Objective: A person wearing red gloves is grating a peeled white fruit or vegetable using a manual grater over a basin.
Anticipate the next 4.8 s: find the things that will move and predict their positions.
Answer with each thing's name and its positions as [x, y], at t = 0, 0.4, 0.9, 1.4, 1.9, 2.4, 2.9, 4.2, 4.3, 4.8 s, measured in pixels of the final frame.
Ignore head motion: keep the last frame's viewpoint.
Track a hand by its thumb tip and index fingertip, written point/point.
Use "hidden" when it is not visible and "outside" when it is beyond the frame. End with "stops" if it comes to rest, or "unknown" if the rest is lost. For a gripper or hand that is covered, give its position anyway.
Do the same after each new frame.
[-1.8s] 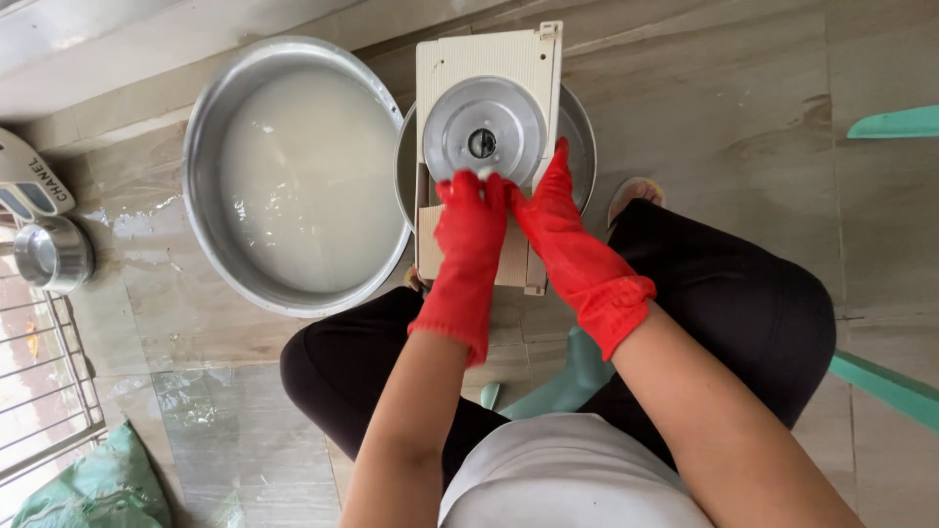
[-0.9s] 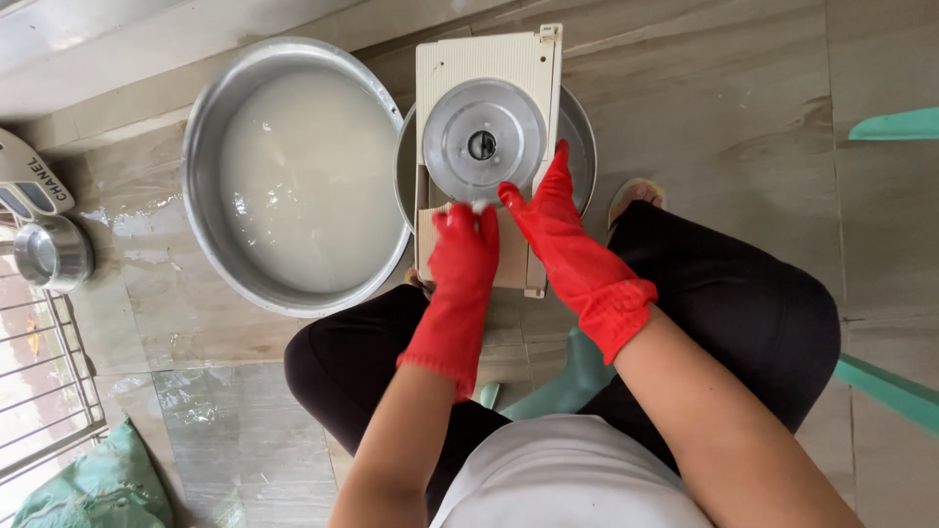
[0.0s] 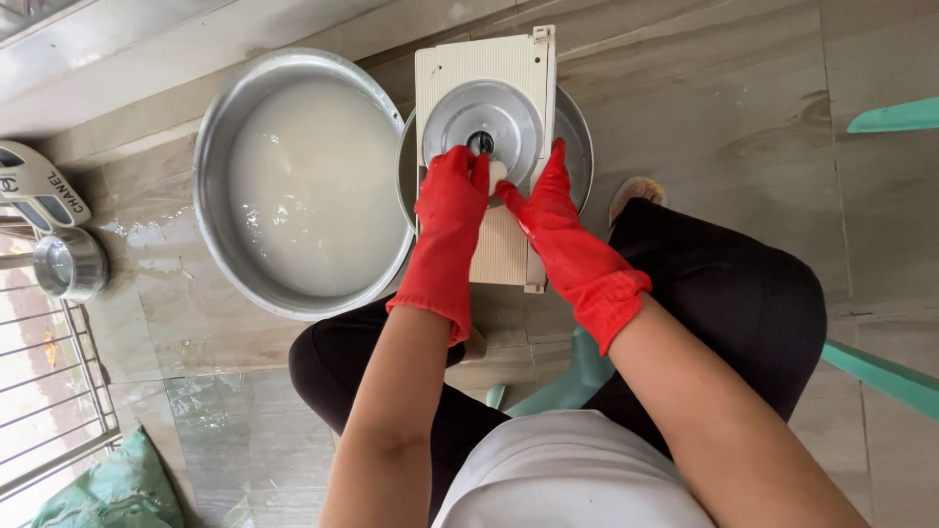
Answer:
small peeled white fruit stub: [496, 176] [485, 178] [479, 221] [488, 177] [487, 175] [486, 175] [488, 176] [490, 162] [490, 161] hidden
left hand: [483, 159]/[473, 165] [486, 181]/[476, 182] [465, 219]/[455, 198] [475, 176]/[473, 156] [478, 172]/[471, 151] [476, 174]/[467, 143] [478, 178]/[470, 142] [486, 183]/[473, 140] [480, 160]/[471, 117] [488, 167]/[471, 118]

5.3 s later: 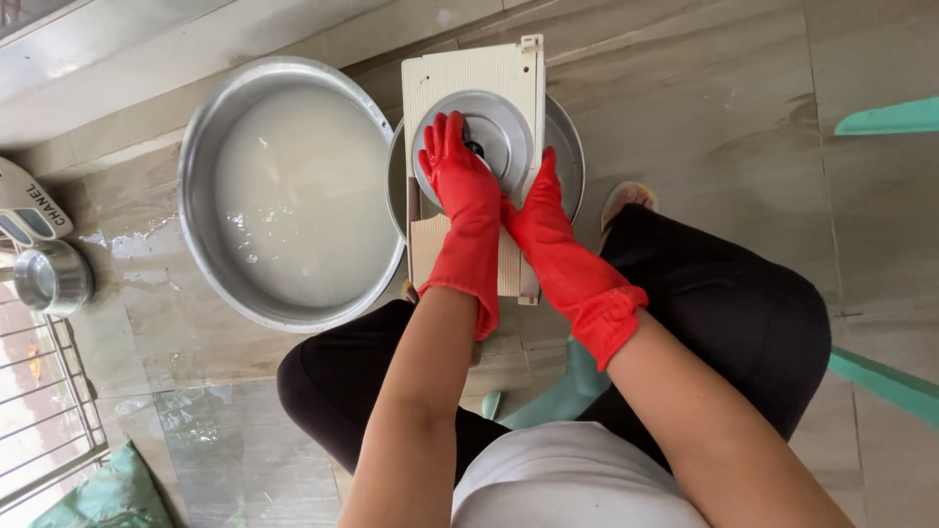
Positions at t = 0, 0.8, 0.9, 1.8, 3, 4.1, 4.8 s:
left hand: [472, 159]/[457, 116] [475, 225]/[462, 183] [479, 193]/[458, 151] [481, 222]/[465, 173] [473, 170]/[449, 124] [478, 189]/[459, 152] [490, 216]/[469, 176]
right hand: [506, 175]/[553, 146] [493, 192]/[550, 146] stops

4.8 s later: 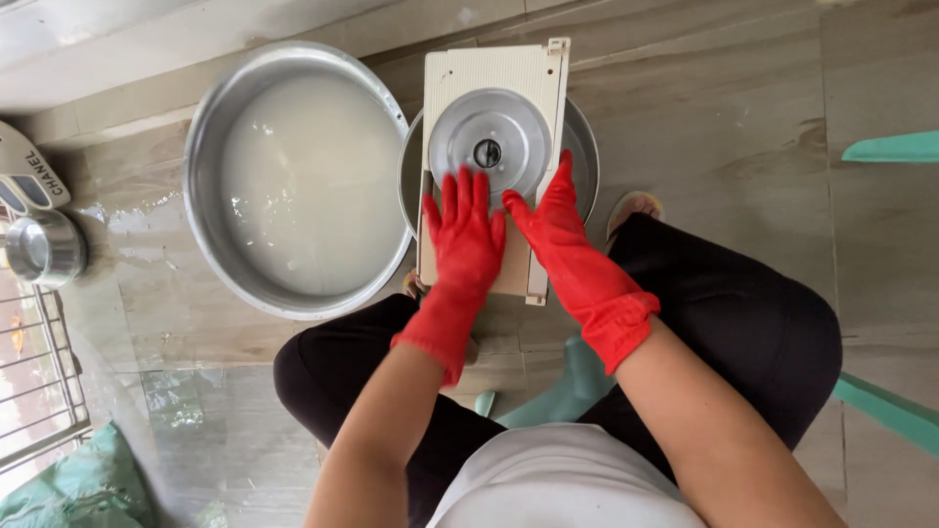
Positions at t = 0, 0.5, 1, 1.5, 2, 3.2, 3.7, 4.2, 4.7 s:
left hand: [498, 218]/[480, 177] [498, 204]/[477, 166] [498, 189]/[477, 151] [502, 187]/[482, 148] [501, 185]/[482, 144] [491, 199]/[472, 162] [492, 204]/[469, 169] [483, 169]/[469, 137] [507, 292]/[502, 247]

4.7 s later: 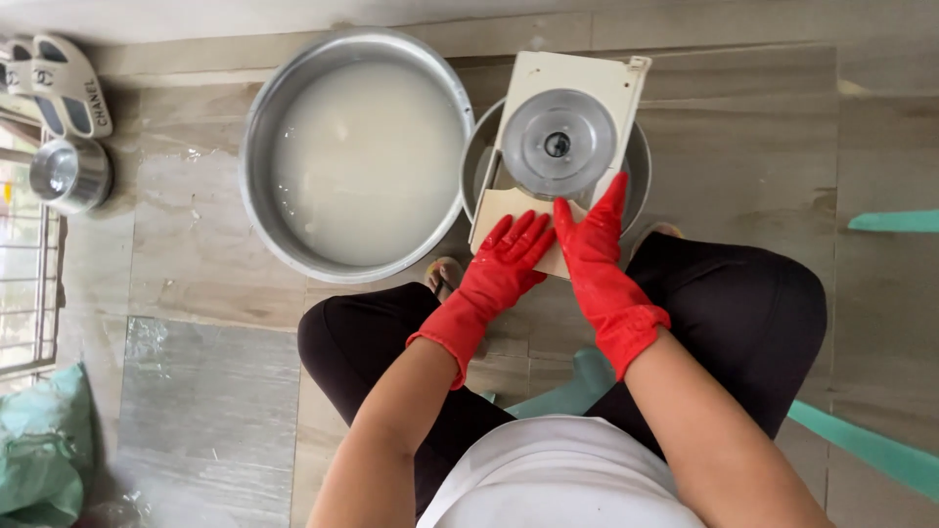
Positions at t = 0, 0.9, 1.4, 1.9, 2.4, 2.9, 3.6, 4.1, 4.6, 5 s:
long peeled white banana: hidden hidden hidden hidden hidden [421, 150] [540, 191] [552, 221] [545, 185] [547, 199]
left hand: [545, 275]/[552, 230] [388, 214]/[355, 213] [384, 192]/[366, 203] [445, 180]/[418, 167] [437, 218]/[420, 216] [412, 142]/[437, 153] [537, 180]/[515, 172] [563, 233]/[533, 202] [546, 216]/[540, 181] [556, 223]/[538, 203]
right hand: [555, 197]/[627, 168] [561, 192]/[621, 157] [563, 192]/[613, 156] [565, 195]/[608, 151] [567, 194]/[616, 158] [568, 192]/[624, 161] [562, 213]/[579, 174] [589, 212]/[600, 169] [578, 181]/[621, 166] [580, 182]/[621, 167]

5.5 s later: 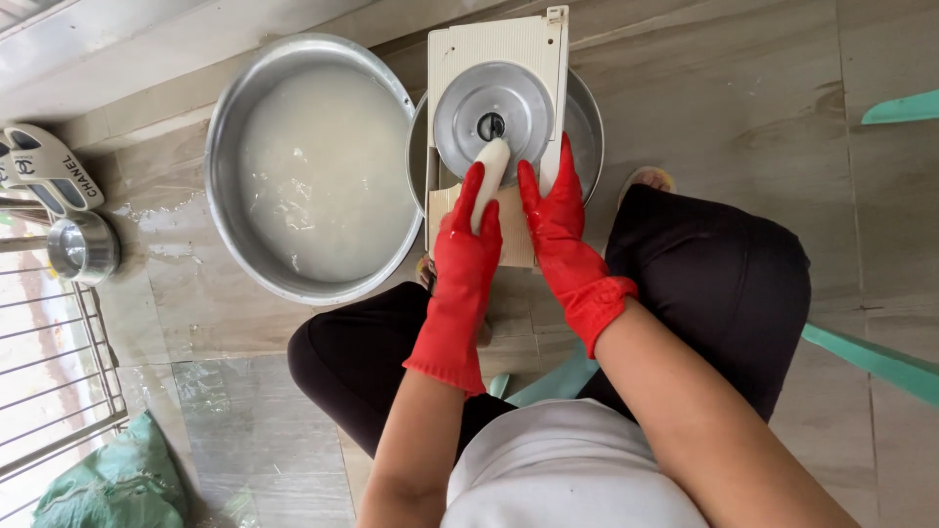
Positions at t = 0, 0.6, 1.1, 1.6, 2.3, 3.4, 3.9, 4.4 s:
long peeled white banana: [487, 177] [481, 228] [478, 240] [481, 239] [490, 179] [484, 239] stops
left hand: [496, 208]/[477, 183] [487, 248]/[468, 218] [490, 258]/[469, 229] [487, 259]/[469, 227] [496, 208]/[477, 168] [489, 258]/[471, 217] stops

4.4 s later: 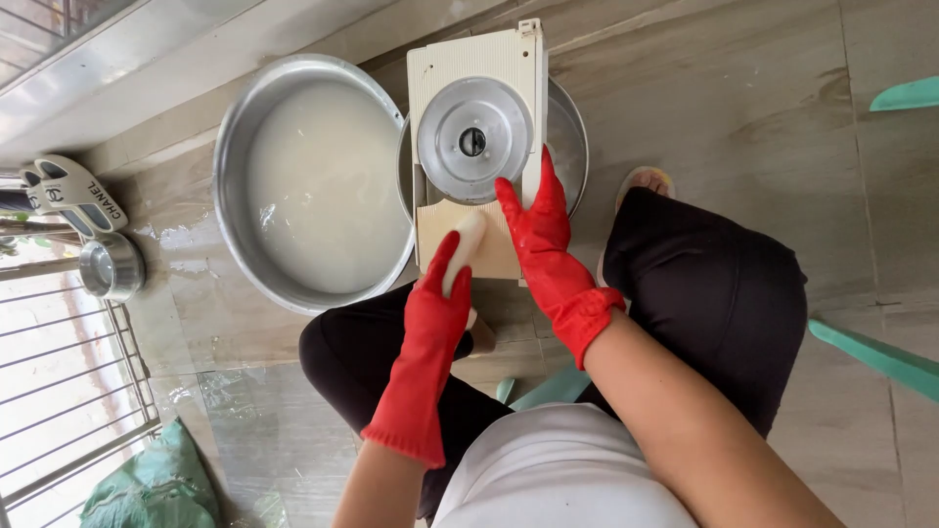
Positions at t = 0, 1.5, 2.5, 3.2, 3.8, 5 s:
long peeled white banana: [464, 248] [469, 227] [471, 215] [467, 191] [467, 243] [477, 184]
left hand: [469, 267]/[449, 229] [471, 250]/[454, 215] [473, 236]/[455, 201] [471, 214]/[454, 182] [470, 254]/[451, 218] [478, 204]/[461, 172]

